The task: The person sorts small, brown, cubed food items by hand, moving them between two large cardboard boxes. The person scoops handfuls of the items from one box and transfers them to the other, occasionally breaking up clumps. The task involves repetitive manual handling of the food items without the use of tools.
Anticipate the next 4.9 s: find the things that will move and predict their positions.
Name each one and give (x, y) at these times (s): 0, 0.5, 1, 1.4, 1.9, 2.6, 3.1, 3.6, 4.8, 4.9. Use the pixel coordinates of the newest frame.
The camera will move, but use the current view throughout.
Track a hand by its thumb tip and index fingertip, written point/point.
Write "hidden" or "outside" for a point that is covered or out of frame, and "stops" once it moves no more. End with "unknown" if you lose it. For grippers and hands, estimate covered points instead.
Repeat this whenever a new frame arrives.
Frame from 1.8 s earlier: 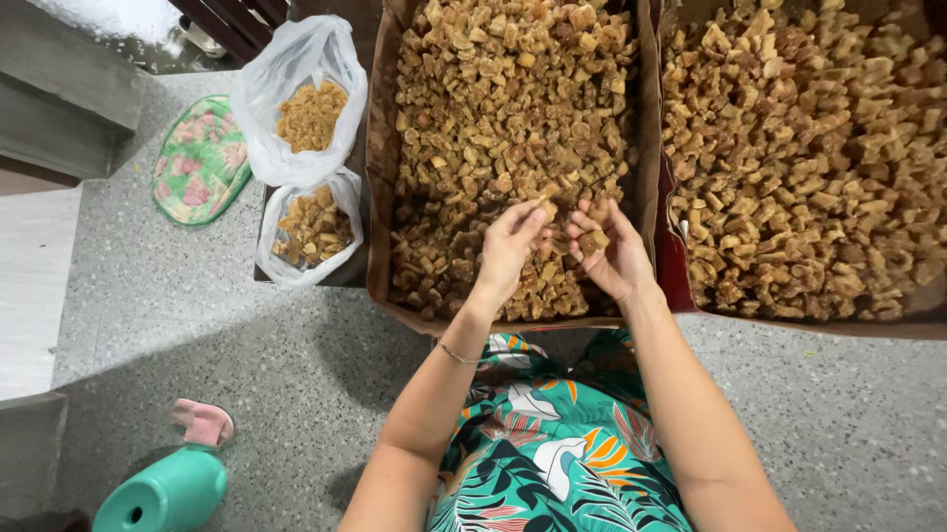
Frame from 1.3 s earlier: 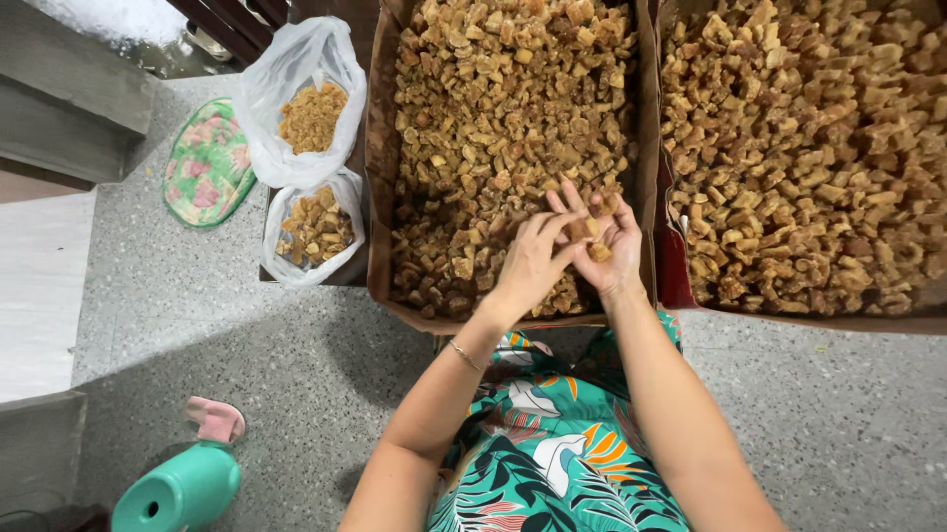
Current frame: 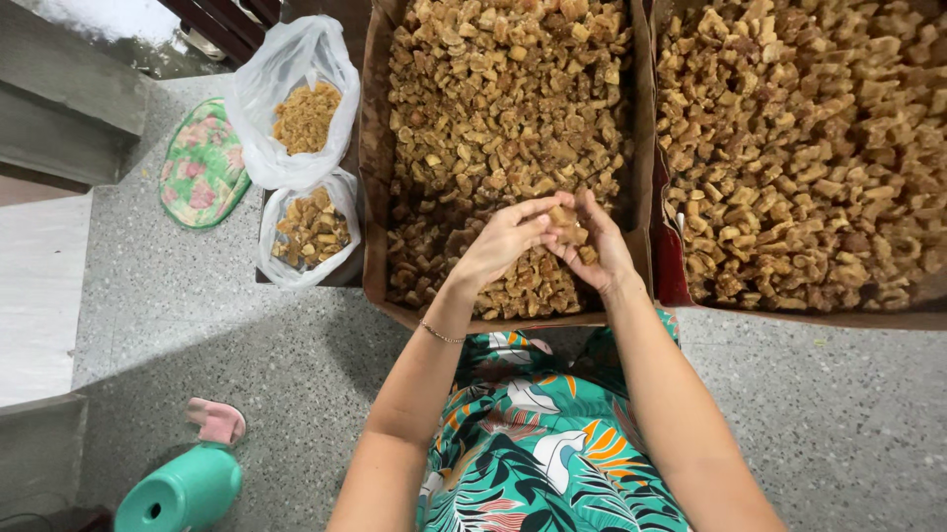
handful of brown food cubes: (574, 233) (570, 244) (582, 231) (601, 220) (568, 228) (566, 245) (562, 242) (585, 241) hidden hidden
left hand: (550, 218)/(567, 202) (546, 216)/(547, 202) (563, 209)/(569, 178) (544, 255)/(552, 223) (524, 206)/(550, 207) (551, 211)/(552, 207) (539, 204)/(546, 194) (587, 208)/(594, 198) (511, 298)/(505, 246) (509, 296)/(506, 249)
right hand: (591, 193)/(561, 199) (568, 212)/(559, 213) (614, 193)/(582, 191) (641, 192)/(609, 183) (591, 192)/(564, 195) (570, 204)/(551, 214) (565, 208)/(547, 213) (589, 201)/(567, 201) (760, 153)/(785, 132) (699, 156)/(698, 152)

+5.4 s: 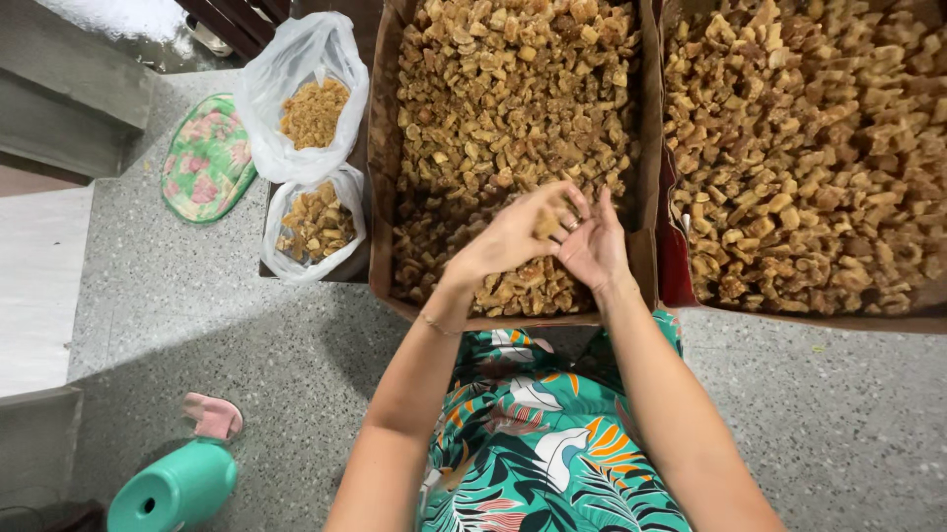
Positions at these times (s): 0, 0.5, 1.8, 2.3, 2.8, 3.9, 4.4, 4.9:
handful of brown food cubes: (547, 225) (576, 231) (586, 226) (580, 232) (580, 227) (599, 228) (594, 225) (590, 223)
left hand: (552, 246)/(566, 184) (562, 203)/(577, 182) (564, 204)/(571, 195) (579, 170)/(582, 156) (551, 166)/(566, 157) (524, 236)/(528, 220) (565, 199)/(578, 168) (564, 186)/(574, 171)
right hand: (608, 191)/(566, 188) (626, 188)/(570, 184) (639, 185)/(580, 174) (616, 184)/(565, 191) (613, 186)/(567, 181) (642, 192)/(600, 172) (625, 191)/(588, 174) (624, 186)/(581, 176)

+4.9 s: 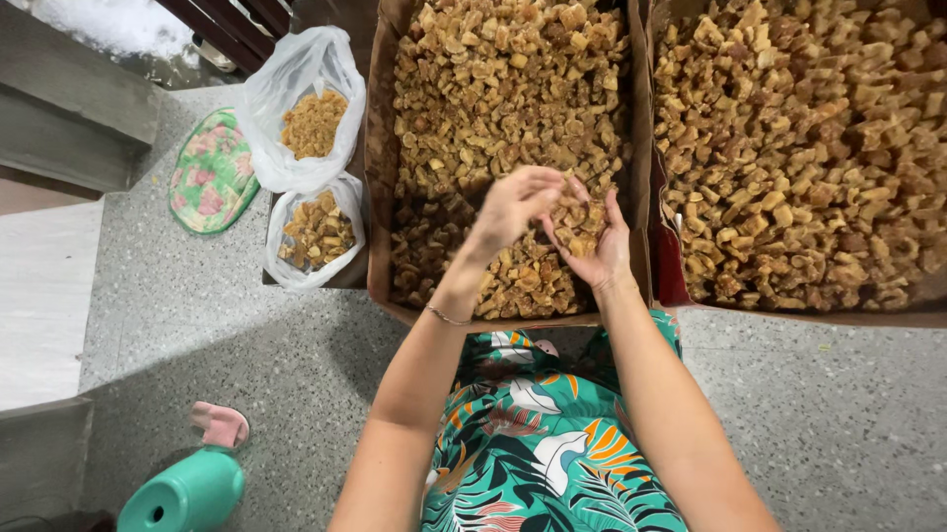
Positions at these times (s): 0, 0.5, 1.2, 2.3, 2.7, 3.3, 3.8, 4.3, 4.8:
left hand: (552, 190)/(562, 175) (535, 252)/(558, 234) (520, 243)/(531, 221) (503, 226)/(517, 202) (497, 275)/(499, 256) (518, 203)/(535, 200) (540, 211)/(541, 205) (553, 186)/(562, 176) (534, 196)/(545, 180)
right hand: (614, 189)/(571, 180) (633, 193)/(597, 175) (631, 191)/(596, 172) (613, 188)/(576, 173) (616, 188)/(586, 181) (592, 195)/(565, 212) (587, 194)/(551, 189) (601, 192)/(559, 183) (605, 191)/(560, 182)

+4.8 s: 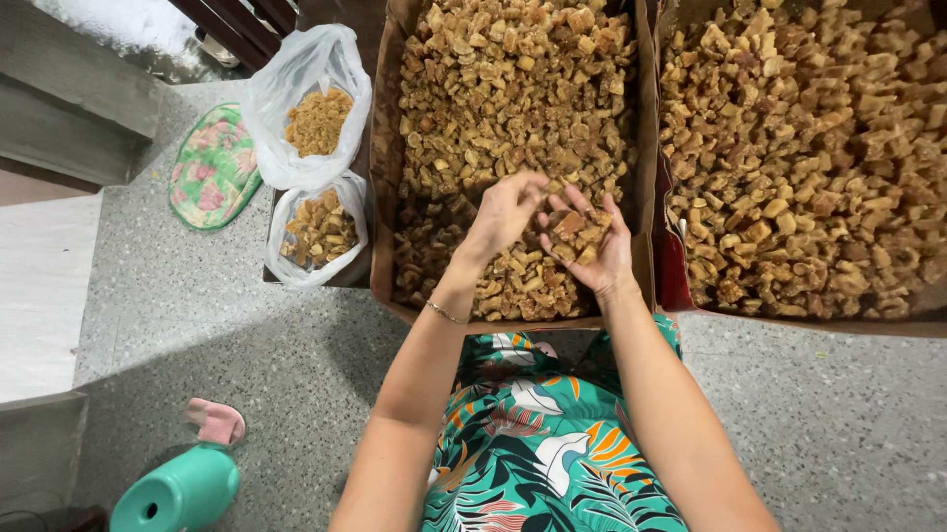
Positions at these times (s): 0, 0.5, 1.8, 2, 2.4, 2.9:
handful of brown food cubes: hidden hidden hidden hidden (518, 228) (532, 207)
left hand: (539, 199)/(549, 183) (558, 180)/(574, 162) (546, 277)/(519, 222) (548, 279)/(530, 225) (535, 236)/(528, 211) (528, 170)/(545, 184)
right hand: (610, 194)/(565, 185) (604, 195)/(565, 193) (874, 105)/(861, 103) (628, 171)/(618, 177) (609, 196)/(588, 191) (622, 192)/(578, 182)

